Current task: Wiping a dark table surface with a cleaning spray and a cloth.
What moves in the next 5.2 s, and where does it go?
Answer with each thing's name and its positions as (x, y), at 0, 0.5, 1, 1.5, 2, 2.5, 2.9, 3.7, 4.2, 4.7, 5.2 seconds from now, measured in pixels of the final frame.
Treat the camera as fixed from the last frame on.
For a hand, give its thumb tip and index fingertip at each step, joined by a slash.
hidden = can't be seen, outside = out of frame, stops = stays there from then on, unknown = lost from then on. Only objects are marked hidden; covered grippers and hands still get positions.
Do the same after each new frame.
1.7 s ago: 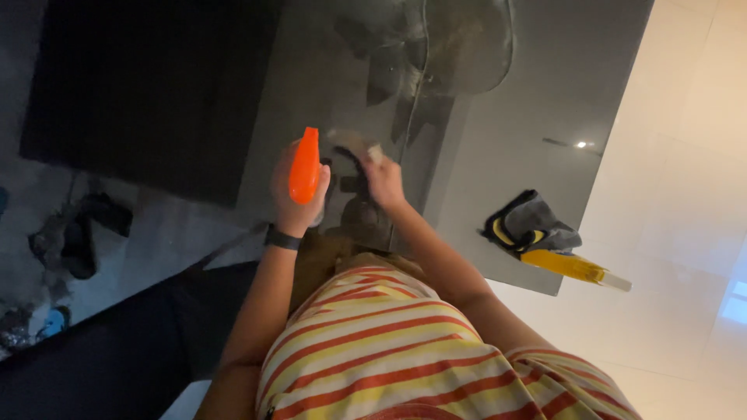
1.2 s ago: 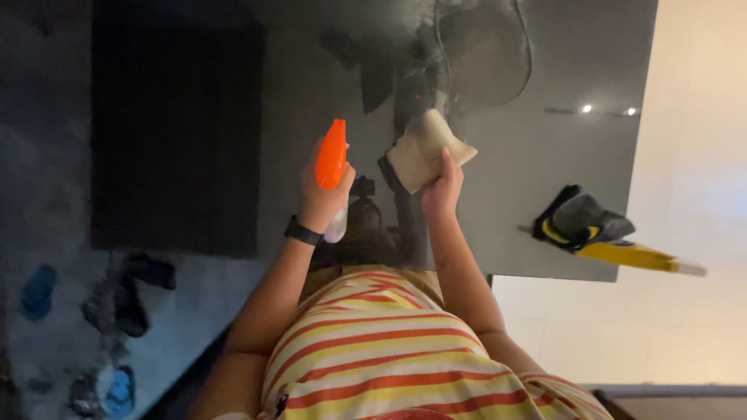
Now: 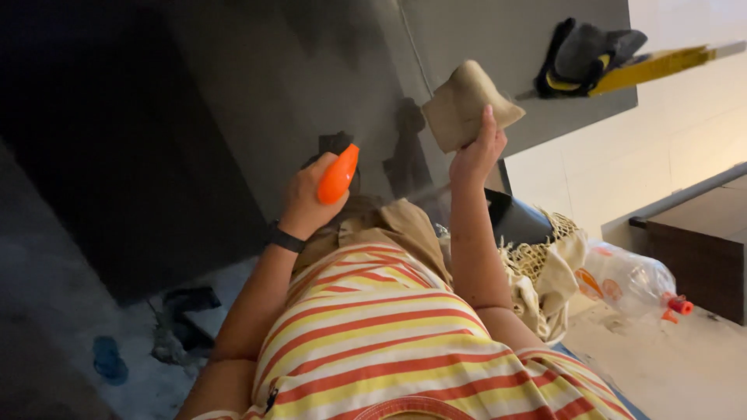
spray bottle with orange head: (337, 177) (395, 224) (390, 234) (324, 230) (268, 225) (283, 271) (312, 297) (361, 267) (366, 234) (358, 209) (353, 192)
folded beige cleaning cloth: (467, 105) (487, 124) (474, 131) (427, 146) (367, 161) (349, 170) (351, 186) (385, 172) (396, 158) (390, 155) (461, 147)
left hand: (346, 177)/(343, 166) (403, 228)/(401, 207) (416, 233)/(395, 218) (336, 220)/(323, 218) (278, 214)/(257, 212) (290, 257)/(275, 261) (316, 283)/(301, 287) (368, 263)/(347, 258) (392, 222)/(357, 208) (387, 203)/(357, 176) (379, 194)/(360, 158)
right hand: (494, 111)/(481, 103) (510, 124)/(495, 114) (489, 129)/(477, 122) (436, 147)/(427, 145) (374, 167)/(365, 162) (355, 175)/(352, 178) (358, 190)/(361, 195) (394, 175)/(392, 178) (417, 156)/(410, 149) (381, 179)/(392, 138) (458, 165)/(473, 142)

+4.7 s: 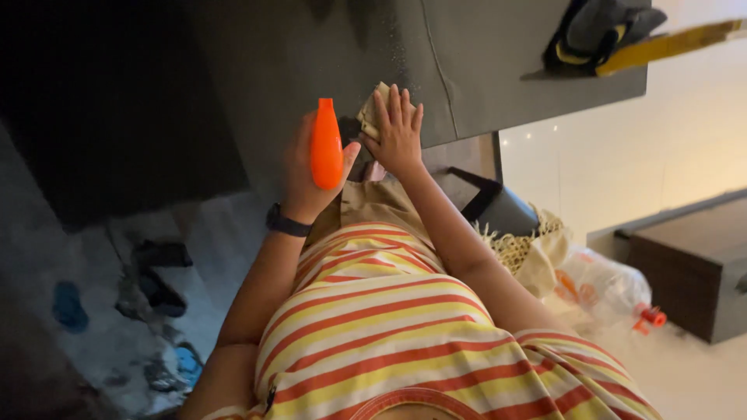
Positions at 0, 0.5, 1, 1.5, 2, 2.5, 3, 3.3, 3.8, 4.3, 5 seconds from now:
spray bottle with orange head: (326, 148) (321, 127) (313, 129) (317, 124) (334, 133) (356, 127) (371, 99) (338, 116) (269, 147) (306, 153) (185, 173)
folded beige cleaning cloth: (376, 111) (452, 115) (398, 111) (437, 101) (379, 107) (448, 106) (437, 104) (376, 115) (344, 129) (417, 119) (273, 151)
left hand: (359, 147)/(329, 110) (350, 135)/(333, 87) (341, 142)/(329, 97) (344, 137)/(334, 94) (358, 150)/(353, 107) (371, 136)/(380, 101) (383, 114)/(396, 82) (350, 128)/(365, 101) (280, 163)/(296, 133) (315, 167)/(329, 141) (199, 186)/(209, 158)
right hand: (363, 137)/(379, 92) (447, 134)/(466, 111) (391, 128)/(408, 103) (434, 118)/(448, 96) (377, 126)/(389, 103) (436, 119)/(461, 97) (427, 124)/(447, 99) (365, 129)/(384, 107) (346, 149)/(350, 135) (409, 132)/(423, 119) (262, 160)/(271, 147)

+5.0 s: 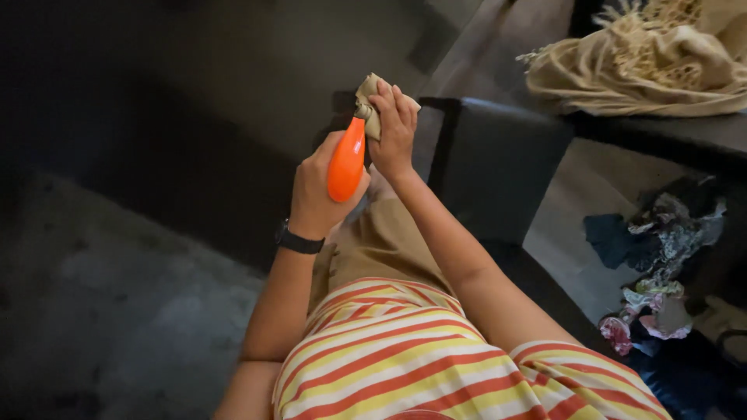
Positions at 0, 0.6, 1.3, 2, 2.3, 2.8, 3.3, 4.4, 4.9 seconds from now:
spray bottle with orange head: (345, 165) (290, 270) (252, 305) (233, 325) (238, 319) (235, 312) (269, 256) (222, 280) (211, 306)
folded beige cleaning cloth: (376, 102) (343, 155) (314, 203) (337, 187) (332, 181) (344, 146) (359, 105) hidden (335, 161)
left hand: (364, 167)/(353, 135) (306, 273)/(291, 250) (273, 306)/(254, 283) (254, 325)/(234, 302) (261, 321)/(241, 302) (256, 313)/(238, 290) (289, 257)/(274, 238) (243, 280)/(225, 258) (235, 305)/(216, 291)
right hand: (372, 119)/(372, 99) (291, 256)/(290, 238) (322, 225)/(306, 201) (345, 203)/(346, 188) (344, 185)/(325, 167) (274, 278)/(267, 272) (374, 107)/(360, 84) (262, 240)/(259, 233) (341, 167)/(343, 152)

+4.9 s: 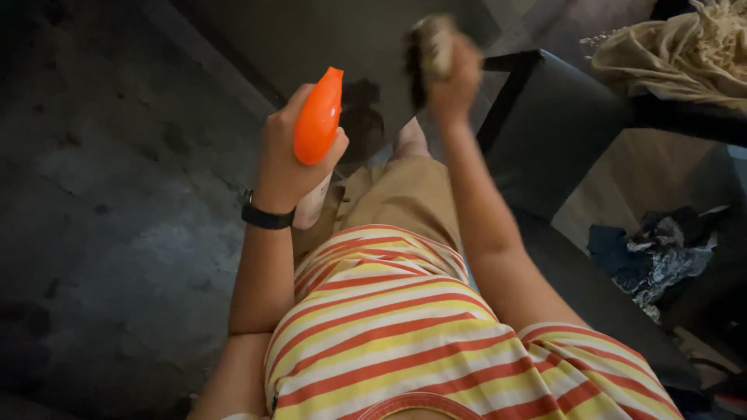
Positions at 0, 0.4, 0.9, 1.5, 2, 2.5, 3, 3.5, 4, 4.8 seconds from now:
spray bottle with orange head: (317, 123) (338, 135) (313, 145) (335, 147) (338, 135) (346, 132) (367, 124) (434, 59) outside outside
folded beige cleaning cloth: (434, 47) (403, 62) (410, 69) (418, 78) (417, 78) (417, 78) (438, 58) (461, 38) outside outside
left hand: (343, 129)/(329, 105) (361, 142)/(352, 120) (338, 151)/(328, 127) (358, 153)/(350, 130) (361, 144)/(354, 121) (370, 138)/(364, 114) (386, 133)/(379, 109) (455, 70)/(449, 43) outside outside
right hand: (437, 58)/(451, 34) (417, 77)/(409, 45) (318, 167)/(312, 157) (432, 92)/(428, 62) (335, 188)/(329, 175) (424, 97)/(427, 60) (342, 173)/(335, 156) (480, 32)/(462, 21) outside outside

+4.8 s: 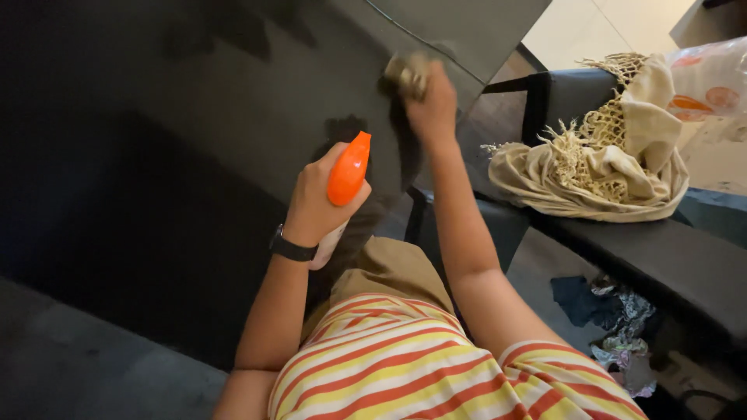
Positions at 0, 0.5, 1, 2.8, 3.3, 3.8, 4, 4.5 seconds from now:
spray bottle with orange head: (348, 175) (337, 153) (322, 153) (312, 132) (294, 131) (269, 167) (251, 171) (261, 190)
folded beige cleaning cloth: (410, 76) (372, 72) (410, 84) hidden (288, 107) (262, 122) (252, 128) (355, 89)
left hand: (365, 179)/(355, 160) (357, 154)/(346, 134) (342, 155)/(331, 134) (331, 132)/(320, 113) (316, 132)/(300, 106) (290, 165)/(279, 148) (274, 168)/(262, 146) (282, 188)/(271, 168)
right hand: (403, 85)/(418, 72) (386, 96)/(380, 63) (414, 94)/(418, 69) unknown

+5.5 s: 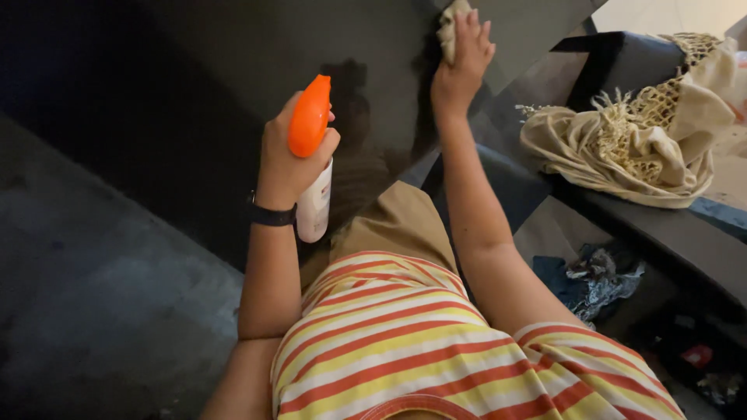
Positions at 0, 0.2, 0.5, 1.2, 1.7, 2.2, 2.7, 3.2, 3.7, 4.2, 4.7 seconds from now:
spray bottle with orange head: (309, 125) (288, 145) (251, 179) (161, 246) (182, 252) (158, 273) (126, 300) (150, 299) (172, 291) (152, 295) (172, 259)
folded beige cleaning cloth: (452, 29) (390, 58) (324, 87) (170, 205) (322, 135) (235, 213) (245, 154) (260, 180) (274, 203) (225, 222) hidden
left hand: (330, 129)/(325, 109) (310, 149)/(303, 131) (272, 181)/(265, 167) (184, 243)/(173, 223) (198, 252)/(189, 240) (177, 270)/(166, 257) (144, 295)/(131, 281) (169, 298)/(159, 285) (190, 293)/(184, 280) (174, 295)/(165, 282) (192, 259)/(183, 242)
right hand: (455, 60)/(458, 15) (404, 90)/(395, 48) (339, 110)/(323, 77) (199, 218)/(195, 201) (329, 144)/(322, 127) (224, 235)/(203, 220) (258, 157)/(234, 142) (231, 270)/(203, 262) (289, 217)/(270, 205) (241, 236)/(233, 228) (230, 223)/(227, 215)

